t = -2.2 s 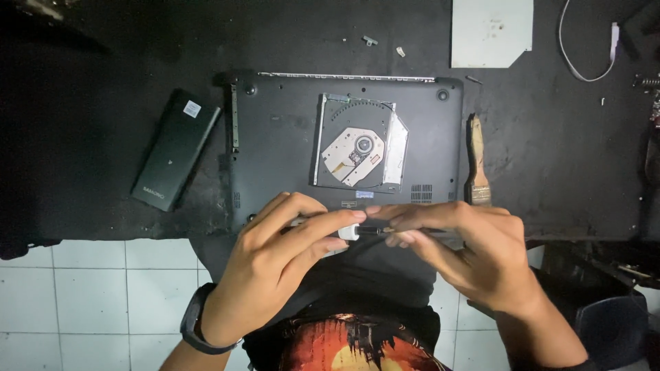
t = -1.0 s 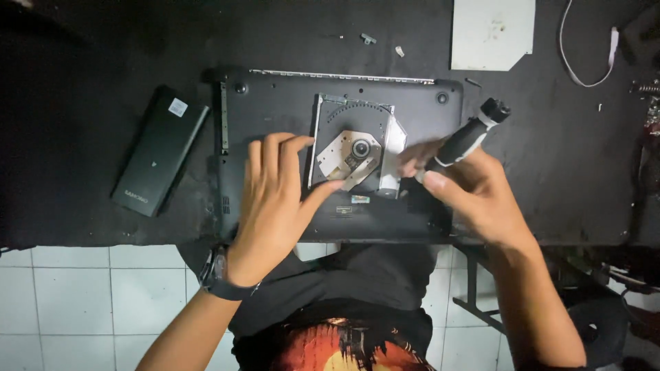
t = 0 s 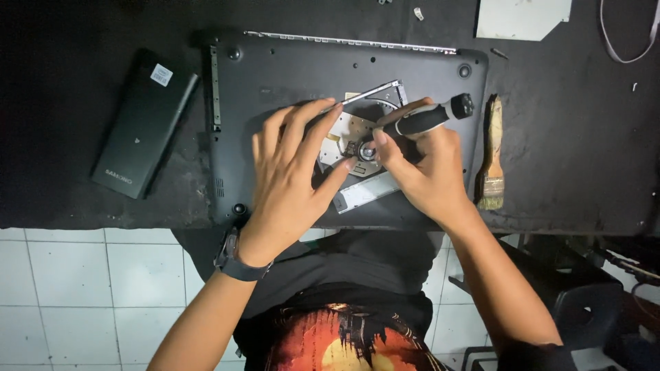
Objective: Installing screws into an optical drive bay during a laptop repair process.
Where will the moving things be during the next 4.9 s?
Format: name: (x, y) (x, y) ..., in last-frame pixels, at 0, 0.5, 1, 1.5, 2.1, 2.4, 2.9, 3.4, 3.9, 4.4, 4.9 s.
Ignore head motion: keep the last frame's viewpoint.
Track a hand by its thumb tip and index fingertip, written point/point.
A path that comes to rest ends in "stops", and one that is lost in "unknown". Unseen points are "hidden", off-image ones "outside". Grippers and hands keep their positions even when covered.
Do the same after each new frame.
black and silver screwdriver: (421, 122) (418, 109) (429, 151) (425, 157) (422, 158) (421, 160) stops
left hand: (347, 160)/(342, 109) (348, 162)/(346, 141) (348, 162)/(338, 158) stops
right hand: (376, 132)/(380, 135) (378, 130)/(390, 130) (382, 151)/(397, 144) (384, 152)/(395, 145) (380, 156)/(393, 147) stops

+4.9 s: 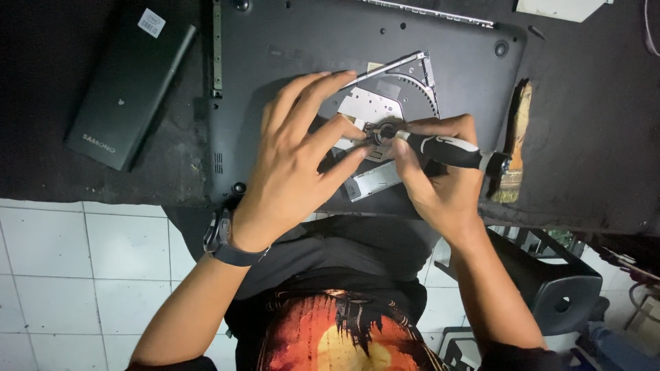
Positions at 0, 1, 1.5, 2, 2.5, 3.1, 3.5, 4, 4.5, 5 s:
black and silver screwdriver: (445, 150) (403, 265) (402, 261) (403, 263) (473, 139) (451, 136) (448, 142) (462, 136) (455, 132) (448, 138)
laptop optical drive: (382, 127) (391, 139) (390, 140) (389, 140) (382, 138) stops
left hand: (364, 146)/(351, 141) (375, 156)/(371, 145) (376, 154)/(374, 141) (375, 154)/(374, 133) (372, 156)/(369, 112) (367, 155)/(370, 110) (366, 154)/(367, 110) (362, 154)/(367, 110) (365, 155)/(368, 111) (371, 156)/(368, 110)
right hand: (400, 141)/(417, 130) (383, 252)/(389, 246) (384, 248)/(390, 245) (379, 255)/(384, 251) (435, 135)/(441, 135) (414, 133)/(431, 131) (410, 137)/(426, 132) (421, 127)/(436, 129) (415, 127)/(431, 122) (410, 132)/(423, 135)

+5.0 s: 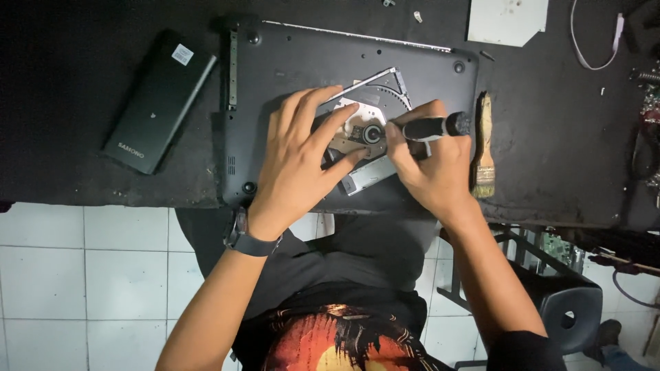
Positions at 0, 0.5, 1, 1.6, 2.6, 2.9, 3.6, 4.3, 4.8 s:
black and silver screwdriver: (423, 129) (427, 122) (431, 125) (422, 133) (456, 211) (409, 274) (412, 262) (404, 249) (401, 245)
laptop optical drive: (366, 132) (367, 131) (367, 131) (366, 132) (372, 131) (376, 132) (380, 127) stops
left hand: (361, 149)/(356, 110) (353, 152)/(356, 110) (355, 152)/(356, 110) (360, 152)/(354, 112) (367, 151)/(375, 127) (369, 153)/(370, 139) (371, 147)/(387, 125) (368, 144)/(390, 123) (371, 146)/(367, 132)
right hand: (391, 126)/(403, 130) (393, 119)/(407, 122) (400, 125)/(409, 129) (390, 133)/(401, 134) (428, 219)/(421, 225) (394, 279)/(398, 294) (398, 267)/(399, 286) (389, 258)/(393, 275) (387, 255)/(391, 273)

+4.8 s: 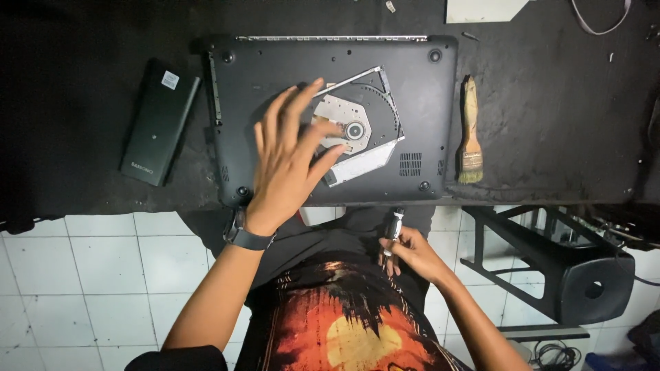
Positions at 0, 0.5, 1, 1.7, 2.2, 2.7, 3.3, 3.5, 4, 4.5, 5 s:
left hand: (344, 149)/(337, 136) (344, 146)/(337, 123) (340, 144)/(355, 115) (345, 144)/(351, 108) (340, 144)/(362, 116) (341, 142)/(362, 124) (340, 145)/(343, 129) (342, 145)/(334, 137) (342, 144)/(334, 135) (342, 146)/(327, 127) (362, 176)/(330, 108)

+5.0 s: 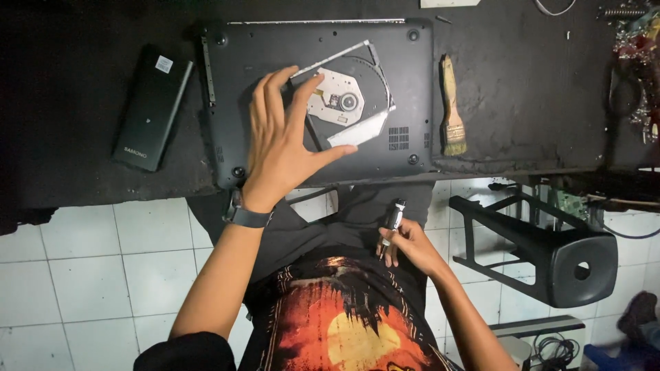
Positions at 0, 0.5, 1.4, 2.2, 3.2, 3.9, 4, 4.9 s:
black and silver screwdriver: (393, 221) (395, 229) (391, 227) (431, 87) (402, 72) (377, 86) (366, 111) (379, 96)
left hand: (354, 147)/(320, 78) (350, 136)/(310, 70) (334, 113)/(314, 82) (353, 137)/(332, 66) (352, 140)/(324, 68) stops
right hand: (379, 229)/(383, 245) (382, 237)/(386, 251) (379, 236)/(387, 247) (406, 90)/(487, 52) (381, 77)/(433, 46) (362, 91)/(395, 69) (353, 115)/(371, 96) (365, 99)/(400, 84)

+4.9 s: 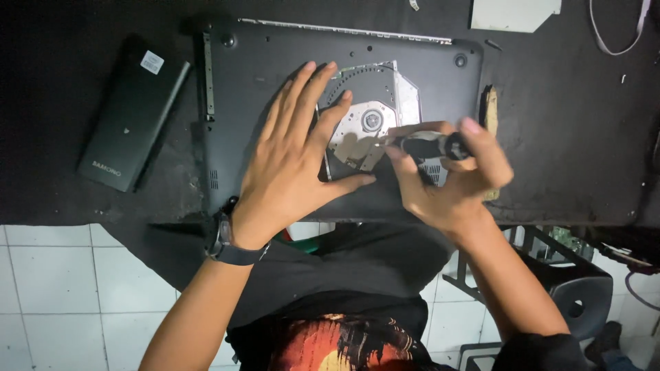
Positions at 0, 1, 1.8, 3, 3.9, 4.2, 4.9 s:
black and silver screwdriver: (424, 145) (411, 151) (412, 149) (396, 182) (404, 158) (383, 184) (396, 169)
left hand: (377, 177)/(353, 93) (372, 180)/(354, 94) (372, 180)/(353, 94) (376, 192)/(354, 93) (377, 186)/(352, 99) (377, 192)/(356, 100) (376, 184)/(354, 97)
right hand: (401, 141)/(459, 140) (384, 155)/(451, 136) (386, 152)/(452, 135) (378, 176)/(414, 165) (381, 163)/(427, 141) (365, 180)/(402, 179) (383, 168)/(420, 157)

